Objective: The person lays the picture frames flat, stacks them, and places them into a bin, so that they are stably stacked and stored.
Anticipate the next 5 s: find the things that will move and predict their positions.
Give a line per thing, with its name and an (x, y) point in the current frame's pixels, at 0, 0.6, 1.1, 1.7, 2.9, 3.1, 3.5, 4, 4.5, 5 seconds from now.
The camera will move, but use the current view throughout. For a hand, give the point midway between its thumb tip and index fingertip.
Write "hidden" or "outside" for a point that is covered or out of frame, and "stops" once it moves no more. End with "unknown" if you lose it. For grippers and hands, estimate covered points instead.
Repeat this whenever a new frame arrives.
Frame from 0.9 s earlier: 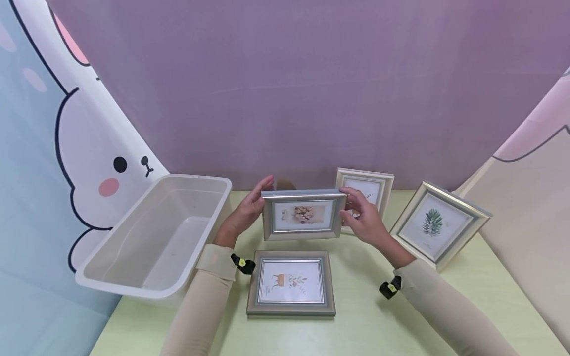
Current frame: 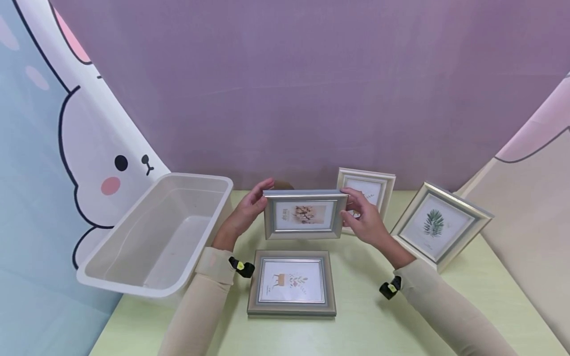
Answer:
gray picture frame with pink flower print: (304, 215) (309, 215) (314, 217) (307, 235) (302, 259) (302, 262) (302, 268) (300, 275) (297, 276) (306, 276)
left hand: (269, 188) (266, 190) (266, 192) (260, 202) (256, 230) (257, 232) (257, 240) (258, 248) (257, 249) (262, 237)
right hand: (340, 202) (340, 202) (340, 202) (332, 213) (325, 238) (324, 240) (324, 247) (324, 253) (323, 254) (325, 246)

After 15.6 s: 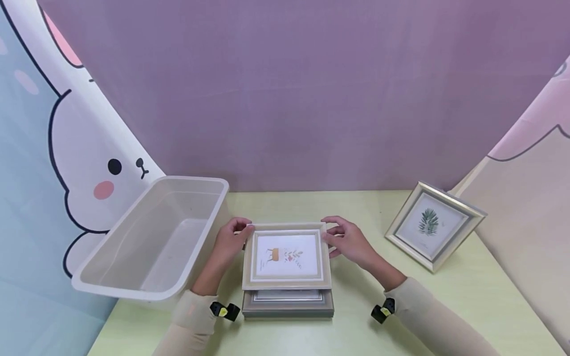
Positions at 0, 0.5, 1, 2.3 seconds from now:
cream picture frame with potted plant print: (287, 256) (286, 266) (287, 271) (285, 274)
left hand: (250, 226) (250, 238) (251, 243) (259, 234)
right hand: (320, 230) (318, 239) (318, 245) (323, 238)

